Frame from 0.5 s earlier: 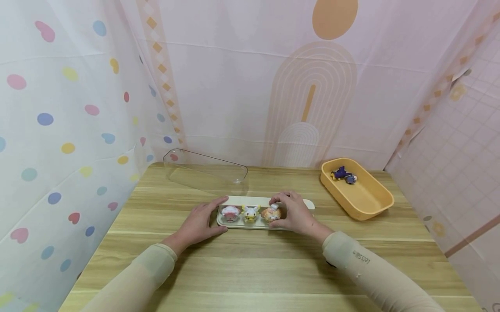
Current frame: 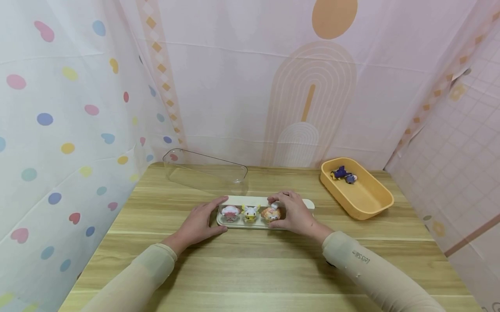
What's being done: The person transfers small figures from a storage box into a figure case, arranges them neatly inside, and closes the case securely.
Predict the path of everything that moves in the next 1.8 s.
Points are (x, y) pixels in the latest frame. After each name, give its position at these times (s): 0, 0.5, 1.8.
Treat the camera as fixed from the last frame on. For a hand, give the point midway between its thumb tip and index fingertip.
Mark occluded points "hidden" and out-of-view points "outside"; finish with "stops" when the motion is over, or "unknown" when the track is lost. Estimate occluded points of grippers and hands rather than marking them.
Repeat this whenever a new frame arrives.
right hand: (256, 212) (260, 199) (332, 167)

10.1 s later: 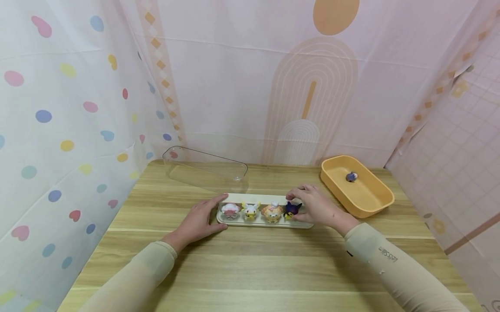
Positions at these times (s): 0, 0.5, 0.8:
right hand: (278, 208) (280, 193) unknown

